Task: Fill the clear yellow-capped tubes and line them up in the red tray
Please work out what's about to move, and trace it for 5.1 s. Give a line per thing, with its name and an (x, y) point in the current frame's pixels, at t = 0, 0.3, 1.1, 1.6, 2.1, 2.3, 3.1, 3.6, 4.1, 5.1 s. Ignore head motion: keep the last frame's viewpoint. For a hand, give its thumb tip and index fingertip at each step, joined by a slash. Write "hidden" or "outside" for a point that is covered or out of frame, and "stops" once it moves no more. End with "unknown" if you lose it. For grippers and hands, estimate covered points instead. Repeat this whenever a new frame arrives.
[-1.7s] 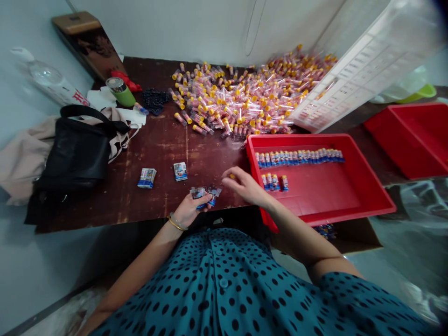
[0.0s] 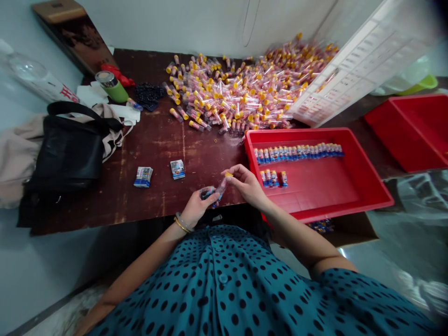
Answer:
stack of blue printed sleeves: (207, 194) (214, 198) (218, 197) (213, 199) (204, 195) (199, 195) (190, 192) (201, 188) (197, 193) (201, 194)
clear yellow-capped tube: (222, 187) (225, 198) (234, 198) (293, 177) hidden hidden hidden (285, 177) stops
clear yellow-capped tube: hidden hidden hidden hidden hidden hidden hidden (216, 187) (221, 175) (223, 184)
clear yellow-capped tube: hidden hidden hidden hidden hidden hidden (226, 147) (225, 182) (242, 168) (245, 170)
left hand: (221, 194)/(218, 196) (226, 196)/(229, 198) (231, 195)/(231, 195) (224, 193)/(226, 193) (215, 189)/(217, 191) (211, 188)/(213, 188) (200, 185)/(202, 188) (218, 188)/(214, 187) (215, 194)/(208, 197) (218, 200)/(213, 199)
right hand: (228, 177)/(231, 175) (231, 191)/(231, 192) (233, 201)/(235, 182) (290, 169)/(292, 166) (246, 134)/(243, 134) (220, 121)/(217, 114) (222, 149)/(222, 145) (216, 187)/(218, 186) (229, 172)/(227, 168) (232, 175)/(229, 171)

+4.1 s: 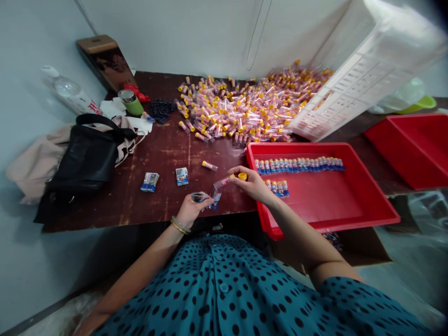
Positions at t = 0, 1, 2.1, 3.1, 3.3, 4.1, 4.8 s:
stack of blue printed sleeves: (199, 198) (202, 200) (217, 199) (188, 206) (193, 214) (208, 195) (214, 200)
clear yellow-capped tube: (223, 182) (224, 190) (235, 199) (293, 188) stops
clear yellow-capped tube: (242, 176) (244, 178) (254, 196) (180, 180) (167, 177) (228, 190) (233, 194)
left hand: (216, 200)/(210, 203) (219, 206)/(214, 205) (228, 198)/(230, 197) (198, 201)/(202, 200) (203, 208)/(206, 208) (220, 197)/(218, 192) (226, 203)/(223, 198)
right hand: (230, 179)/(228, 176) (232, 181)/(230, 179) (246, 194)/(246, 195) (214, 151)/(211, 150) (164, 185)/(160, 186) (216, 193)/(219, 197) (223, 199)/(224, 200)

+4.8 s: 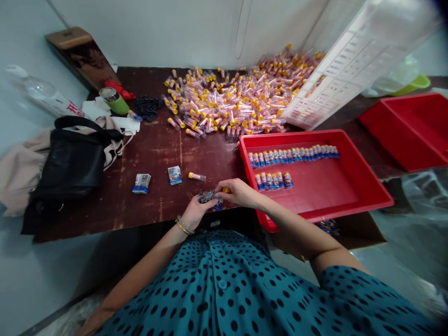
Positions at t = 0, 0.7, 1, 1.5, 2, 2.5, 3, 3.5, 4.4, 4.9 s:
stack of blue printed sleeves: (207, 198) (202, 195) (196, 186) (207, 192) (210, 193) (217, 196) (220, 197) (222, 195) (223, 191) (228, 180)
clear yellow-capped tube: (226, 190) (224, 184) (234, 173) (229, 178) (238, 176) (226, 197) (227, 200) (231, 197) (290, 177) (290, 177)
left hand: (219, 200)/(217, 195) (213, 193)/(213, 192) (212, 190)/(207, 189) (224, 197)/(218, 195) (226, 200)/(220, 197) (229, 197)/(229, 196) (232, 198)/(231, 195) (232, 193)/(234, 193) (237, 198)/(240, 195) (148, 102)/(142, 93)
right hand: (216, 196)/(217, 197) (215, 186)/(215, 189) (233, 169)/(226, 161) (235, 169)/(232, 161) (249, 165)/(249, 165) (230, 193)/(232, 190) (232, 198)/(232, 194) (239, 192)/(239, 181) (227, 189)/(218, 183) unknown

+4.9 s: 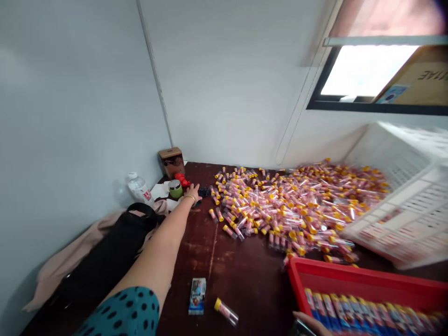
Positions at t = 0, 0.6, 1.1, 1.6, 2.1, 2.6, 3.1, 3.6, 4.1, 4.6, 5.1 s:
clear yellow-capped tube: (226, 312) (226, 312) (225, 313) outside outside outside outside outside outside outside outside
dark patterned cloth: (200, 196) (187, 236) (187, 231) stops
left hand: (203, 194)/(201, 186) (191, 230)/(186, 224) outside outside outside outside outside outside outside outside outside

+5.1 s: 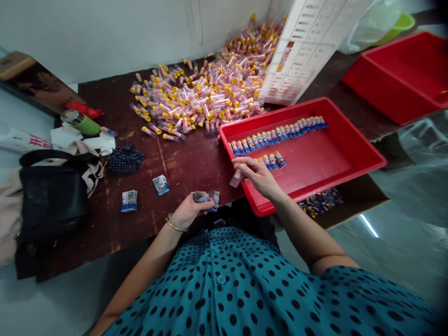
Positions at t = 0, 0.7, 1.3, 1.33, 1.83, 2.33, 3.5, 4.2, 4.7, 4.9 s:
stack of blue printed sleeves: (201, 198) (209, 198) (213, 196) (213, 196) (209, 192) (191, 199) hidden (181, 196) stops
clear yellow-capped tube: (237, 176) (224, 190) (224, 198) (224, 198) (294, 152) (282, 156) stops
clear yellow-capped tube: hidden hidden hidden hidden hidden hidden (183, 146) (215, 169) (207, 179) (215, 169)
left hand: (217, 204)/(213, 203) (222, 201)/(222, 199) (226, 197)/(226, 196) (227, 197)/(227, 196) (219, 189)/(220, 186) (202, 194)/(203, 193) unknown
right hand: (239, 165)/(233, 163) (224, 187)/(229, 182) (226, 197)/(225, 189) (226, 197)/(225, 189) (287, 147)/(290, 139) (279, 146)/(279, 145) (180, 157)/(178, 156) (206, 177)/(201, 172) (196, 188)/(203, 187) (206, 176)/(206, 173)

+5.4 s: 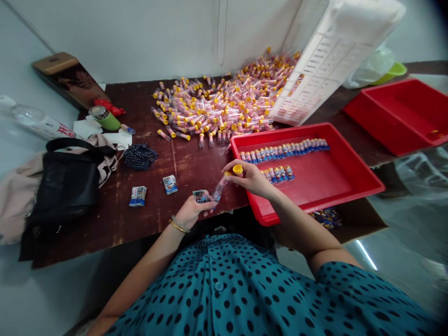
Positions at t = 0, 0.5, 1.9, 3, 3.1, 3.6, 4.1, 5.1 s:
stack of blue printed sleeves: (201, 196) (206, 199) (216, 198) (227, 201) (226, 201) (220, 193) (213, 200) (223, 201)
clear yellow-capped tube: (221, 185) (229, 184) (231, 199) (299, 168) (295, 170) stops
clear yellow-capped tube: (238, 171) (244, 169) (245, 191) (301, 161) (304, 161) (240, 189) (243, 179) (235, 198)
left hand: (218, 204)/(210, 202) (223, 207)/(214, 205) (231, 199)/(228, 197) (237, 200)/(237, 199) (235, 196)/(236, 198) (234, 194)/(230, 190) (229, 203)/(224, 205) (236, 202)/(236, 203)
right hand: (226, 179)/(225, 172) (234, 173)/(235, 173) (235, 195)/(234, 182) (299, 162)/(301, 157) (299, 162)/(300, 157) (229, 191)/(230, 194) (240, 178)/(234, 172) (236, 199)/(235, 192)

